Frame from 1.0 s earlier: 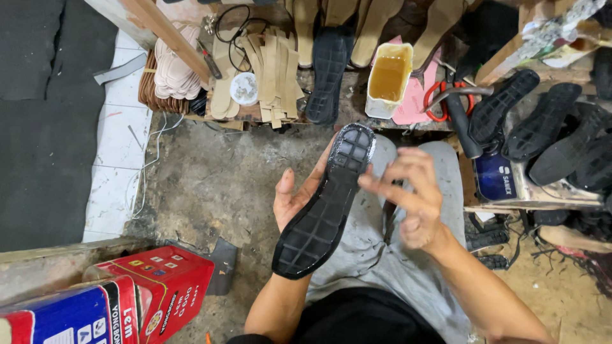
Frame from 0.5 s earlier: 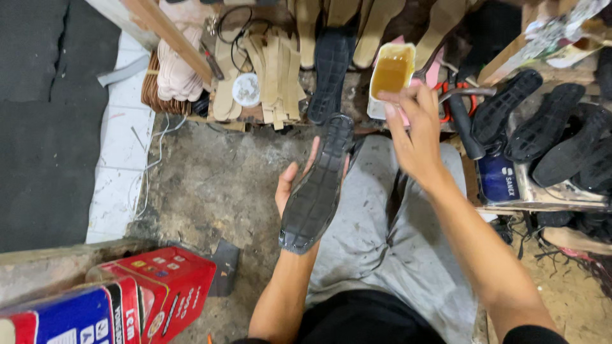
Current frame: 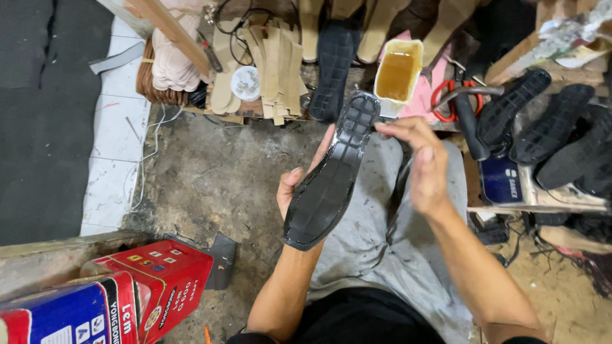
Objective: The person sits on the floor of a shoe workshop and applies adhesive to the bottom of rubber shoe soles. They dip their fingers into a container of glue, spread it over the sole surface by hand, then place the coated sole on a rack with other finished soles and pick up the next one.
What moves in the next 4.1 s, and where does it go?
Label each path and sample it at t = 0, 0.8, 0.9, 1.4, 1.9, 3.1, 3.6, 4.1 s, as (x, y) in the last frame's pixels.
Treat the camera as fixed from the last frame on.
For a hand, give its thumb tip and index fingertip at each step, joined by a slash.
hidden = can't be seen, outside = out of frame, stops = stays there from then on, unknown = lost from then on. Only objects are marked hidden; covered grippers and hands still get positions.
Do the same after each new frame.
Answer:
black rubber shoe sole: (332, 174) (326, 160) (323, 158) (323, 160) (358, 162) (445, 209) (485, 291) (475, 298)
left hand: (294, 173)/(336, 128) (302, 160)/(341, 132) (301, 161)/(339, 128) (292, 156)/(324, 115) (333, 163)/(361, 118) (433, 202)/(451, 168) (456, 234)/(464, 215) (339, 200)/(343, 181)
right hand: (430, 148)/(384, 135) (411, 174)/(380, 159) (408, 103)/(397, 94) (403, 92)/(401, 99) (384, 241)/(349, 199) (455, 230)/(487, 188) (533, 314)/(528, 296) (516, 312)/(488, 294)

